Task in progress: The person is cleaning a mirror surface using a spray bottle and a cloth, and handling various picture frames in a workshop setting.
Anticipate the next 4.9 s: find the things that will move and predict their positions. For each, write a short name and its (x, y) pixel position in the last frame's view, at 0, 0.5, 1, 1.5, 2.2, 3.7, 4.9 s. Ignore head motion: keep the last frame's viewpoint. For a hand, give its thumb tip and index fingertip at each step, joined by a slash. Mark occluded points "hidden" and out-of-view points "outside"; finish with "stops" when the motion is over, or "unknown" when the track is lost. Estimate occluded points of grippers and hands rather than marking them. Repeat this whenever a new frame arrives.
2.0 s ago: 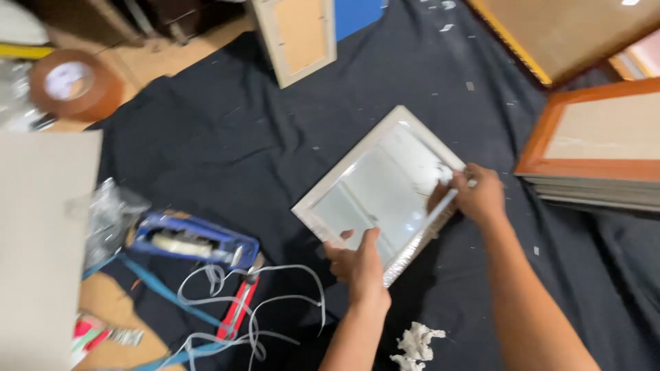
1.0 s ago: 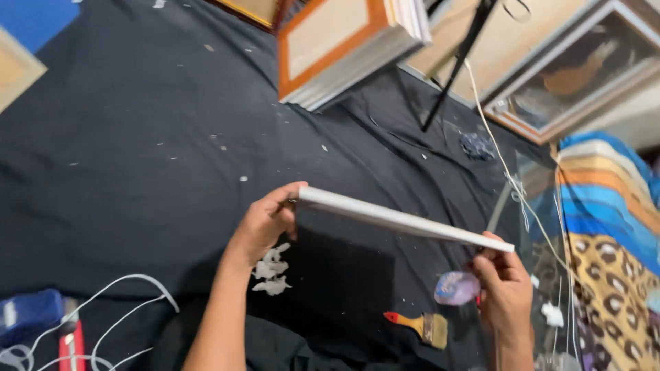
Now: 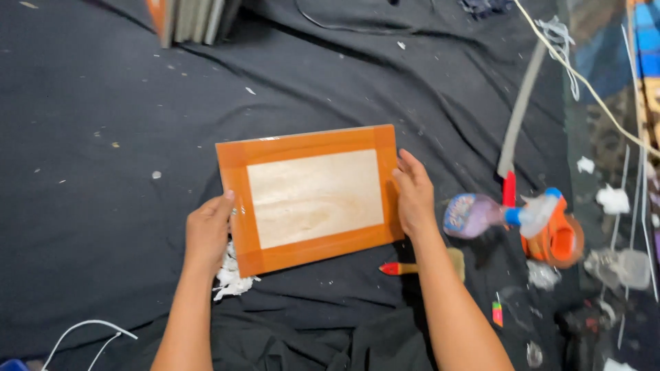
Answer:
silver-framed mirror with orange-taped back: (313, 199) (317, 195) (322, 219) stops
crumpled white tissue: (232, 276) (232, 276) (236, 258) (214, 248) (319, 281) (404, 223) (371, 235)
left hand: (232, 195)/(240, 203) (241, 206)/(216, 190) (234, 267)/(225, 251) (211, 240)/(201, 230) (323, 296)/(304, 246) (288, 279)/(227, 226) (272, 250)/(252, 215)
right hand: (394, 170)/(403, 151) (386, 170)/(398, 149) (363, 236)/(365, 219) (345, 291)/(341, 276) (321, 251)/(310, 256) (403, 228)/(414, 219) (371, 241)/(377, 234)

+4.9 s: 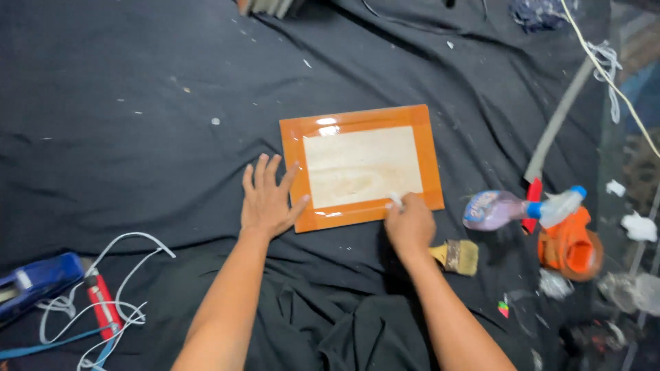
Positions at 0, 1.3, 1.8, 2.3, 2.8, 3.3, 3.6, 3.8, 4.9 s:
crumpled white tissue: (396, 201) (418, 174) (299, 183) (300, 139) (390, 121) (433, 189) (433, 185) (419, 210) (418, 214)
right hand: (395, 208)/(401, 204) (420, 181)/(427, 175) (307, 188)/(303, 180) (308, 150)/(306, 136) (393, 127)/(394, 126) (436, 192)/(440, 197) (439, 190)/(439, 192) (424, 216)/(428, 220) (424, 223)/(419, 213)

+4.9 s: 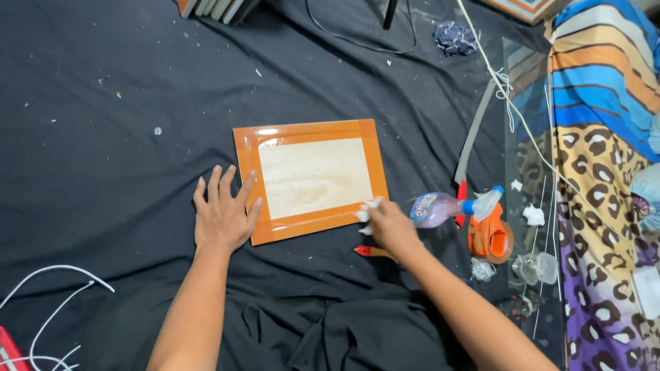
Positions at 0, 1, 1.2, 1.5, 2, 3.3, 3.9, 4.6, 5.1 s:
crumpled white tissue: (368, 212) (374, 199) (378, 166) (373, 138) (375, 133) (380, 201) (254, 221) (256, 156) (322, 128)
left hand: (260, 198)/(252, 175) (259, 197)/(253, 172) (259, 197)/(254, 172) (258, 198)/(253, 172) (259, 198)/(252, 174) (257, 195)/(251, 172) (225, 167)/(224, 148) (233, 177)/(233, 169) (240, 180)/(224, 175)
right hand: (374, 221)/(369, 212) (379, 200)/(381, 201) (387, 170)/(386, 170) (381, 136)/(376, 127) (384, 136)/(378, 125) (381, 204)/(383, 202) (265, 221)/(260, 203) (263, 162)/(260, 156) (324, 135)/(320, 131)

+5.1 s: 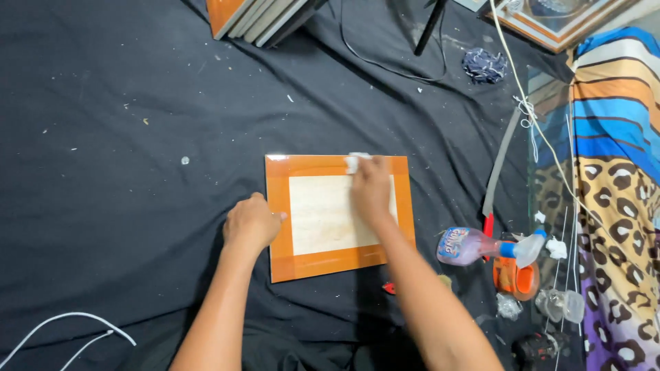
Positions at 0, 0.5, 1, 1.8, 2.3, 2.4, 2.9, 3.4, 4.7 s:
silver-framed mirror with orange-taped back: (340, 214) (340, 214) (340, 214) (340, 214) (340, 214) (340, 214) (340, 214) (340, 214) (332, 198)
crumpled white tissue: (356, 162) (399, 248) (250, 276) (412, 209) (315, 155) (271, 165) (384, 256) (456, 231) hidden
left hand: (276, 216)/(257, 208) (278, 214)/(258, 207) (276, 215)/(257, 210) (283, 217)/(263, 207) (281, 215)/(264, 205) (271, 214)/(262, 204) (280, 213)/(265, 208) (287, 217)/(263, 236) (274, 179)/(263, 173)
right hand: (358, 169)/(353, 165) (401, 247)/(403, 250) (282, 261)/(278, 260) (416, 206)/(416, 201) (324, 166)/(321, 164) (281, 175)/(280, 174) (392, 247)/(389, 246) (428, 223)/(442, 213) (419, 217)/(417, 211)

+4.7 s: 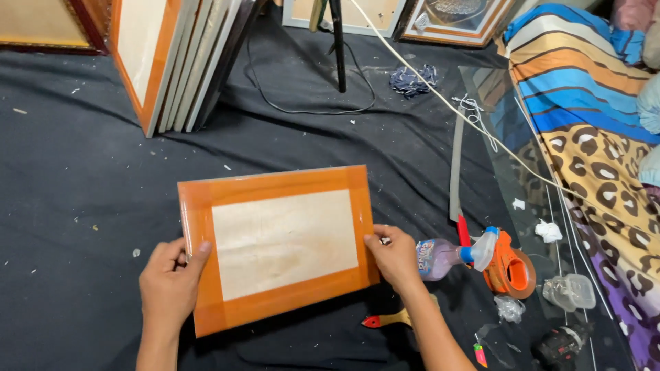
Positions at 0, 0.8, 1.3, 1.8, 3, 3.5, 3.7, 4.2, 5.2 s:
silver-framed mirror with orange-taped back: (285, 245) (269, 239) (247, 243) (243, 248) (244, 246) (229, 254) (231, 264) (225, 260) (226, 265)
crumpled white tissue: hidden (358, 242) (358, 242) (358, 242) (287, 255) (186, 329) outside outside outside
left hand: (205, 249)/(197, 246) (194, 243)/(175, 218) (205, 275)/(169, 230) (292, 287)/(285, 269) (296, 286)/(289, 268) (252, 296)/(253, 276) (241, 310)/(238, 265) (224, 296)/(193, 234) (204, 265)/(176, 226)
right hand: (370, 240)/(370, 233) (347, 248)/(351, 234) (330, 257)/(335, 244) (372, 246)/(393, 222) (347, 249)/(350, 225) (301, 297)/(300, 281) (299, 324)/(286, 304) (270, 322)/(265, 315) (251, 281)/(241, 280)

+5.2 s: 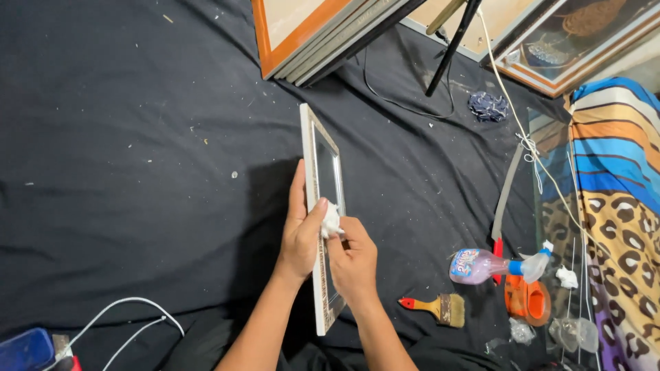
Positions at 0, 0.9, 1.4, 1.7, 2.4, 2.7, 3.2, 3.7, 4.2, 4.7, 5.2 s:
silver-framed mirror with orange-taped back: (326, 211) (341, 224) (339, 224) (337, 226) (333, 230) (330, 227) (326, 223) (327, 225) (328, 228) (325, 223) (323, 220)
crumpled white tissue: (330, 221) (346, 187) (339, 161) (344, 179) (342, 168) (343, 207) (338, 279) (324, 207) (323, 132) (336, 147) (341, 203)
left hand: (322, 203)/(300, 162) (340, 205)/(329, 172) (333, 204)/(318, 170) (328, 202)/(314, 172) (317, 208)/(306, 177) (316, 208)/(302, 176) (312, 206)/(299, 166) (310, 207)/(297, 165) (320, 206)/(303, 165) (317, 208)/(299, 159) (325, 204)/(296, 160)
right hand: (333, 235)/(324, 230) (344, 205)/(338, 199) (336, 184)/(333, 178) (352, 191)/(351, 193) (349, 180)/(347, 181) (348, 220)/(351, 227) (350, 292)/(350, 291) (330, 222)/(335, 219) (337, 143)/(337, 131) (346, 154)/(342, 156) (352, 209)/(346, 204)

